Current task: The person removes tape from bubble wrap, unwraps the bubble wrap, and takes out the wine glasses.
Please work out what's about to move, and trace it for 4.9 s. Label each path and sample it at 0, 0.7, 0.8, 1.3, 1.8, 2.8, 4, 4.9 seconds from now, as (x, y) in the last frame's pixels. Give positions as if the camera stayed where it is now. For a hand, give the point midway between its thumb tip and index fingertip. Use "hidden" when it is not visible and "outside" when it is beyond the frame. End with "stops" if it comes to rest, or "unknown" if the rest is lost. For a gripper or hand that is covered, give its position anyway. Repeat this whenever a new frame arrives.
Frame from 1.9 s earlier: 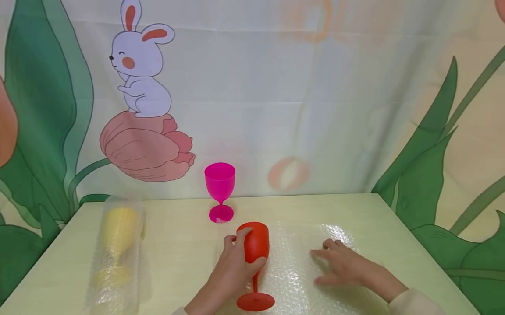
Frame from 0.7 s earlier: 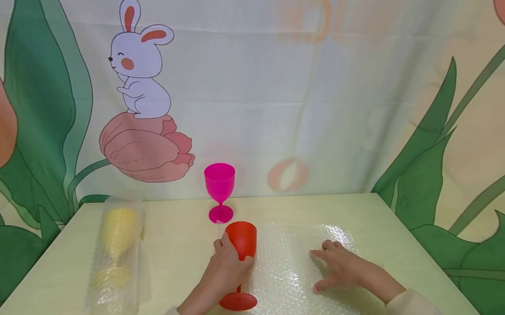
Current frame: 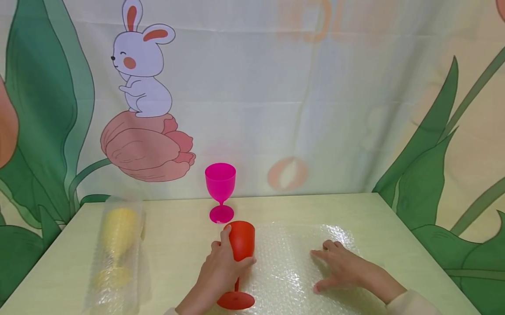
red plastic wine glass: (239, 253) (230, 248) (229, 246) (226, 235) (224, 232) (204, 223) (185, 208) (185, 200)
left hand: (237, 232) (225, 230) (224, 231) (223, 223) (220, 219) (201, 210) (185, 199) (186, 196)

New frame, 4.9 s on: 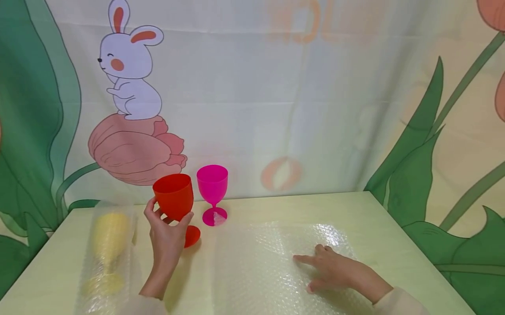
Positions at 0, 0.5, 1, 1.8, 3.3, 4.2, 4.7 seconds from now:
left hand: (178, 199) (179, 197) (180, 195) (177, 194) (178, 193) (177, 207) (180, 218)

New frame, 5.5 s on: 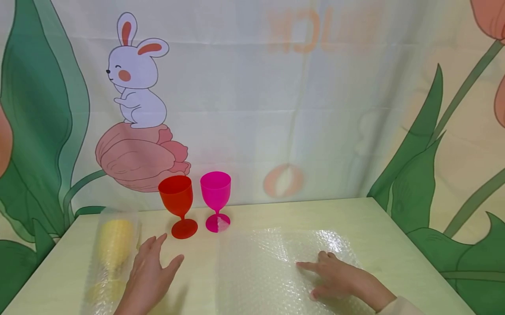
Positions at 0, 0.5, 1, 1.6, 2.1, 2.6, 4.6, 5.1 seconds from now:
yellow wine glass in bubble wrap: (111, 263) (111, 263) (111, 263) (113, 262) (113, 262) (112, 262) hidden (154, 272)
left hand: (177, 236) (159, 240) (138, 244) (123, 245) (127, 246) (122, 246) unknown

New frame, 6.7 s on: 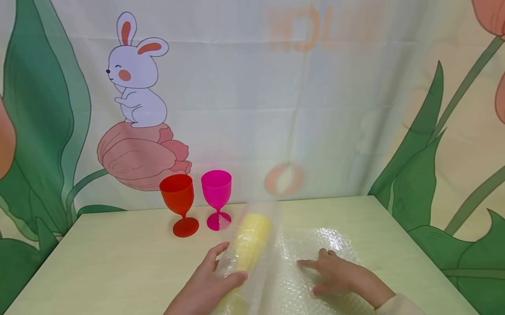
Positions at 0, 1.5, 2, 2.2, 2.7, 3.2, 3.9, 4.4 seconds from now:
yellow wine glass in bubble wrap: (247, 255) (275, 263) (277, 265) stops
left hand: (234, 245) (261, 252) (265, 257) (264, 259) (267, 261) (267, 261) (265, 262) (273, 254)
right hand: (294, 264) (294, 265) (294, 265) (294, 265) (297, 269) (293, 268) (290, 281) (285, 269)

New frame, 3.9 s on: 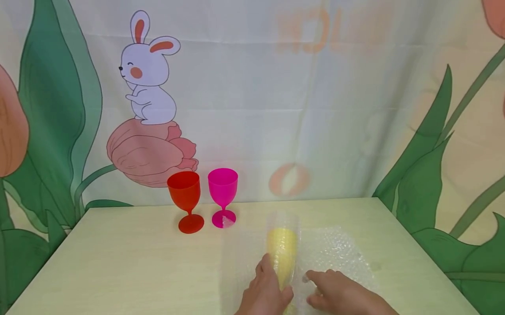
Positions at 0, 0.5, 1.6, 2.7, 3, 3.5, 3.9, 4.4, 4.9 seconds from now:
left hand: (269, 260) (278, 253) (270, 246) (276, 246) stops
right hand: (295, 279) (289, 267) (287, 254) (288, 253) (288, 252) (288, 253) (287, 252) (288, 252) (284, 251)

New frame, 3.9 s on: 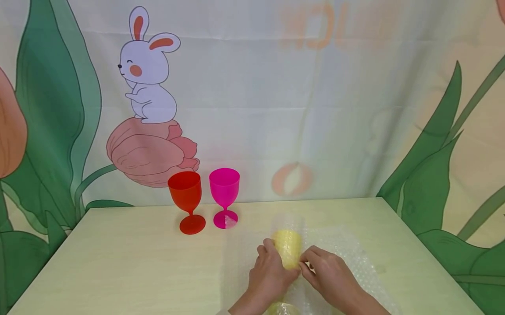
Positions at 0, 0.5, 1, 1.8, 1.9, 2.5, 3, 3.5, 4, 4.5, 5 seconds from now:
right hand: (290, 253) (291, 253) (287, 253) (283, 249) (282, 249) (283, 248) (283, 247) (286, 244) (288, 242) (291, 240) (295, 239)

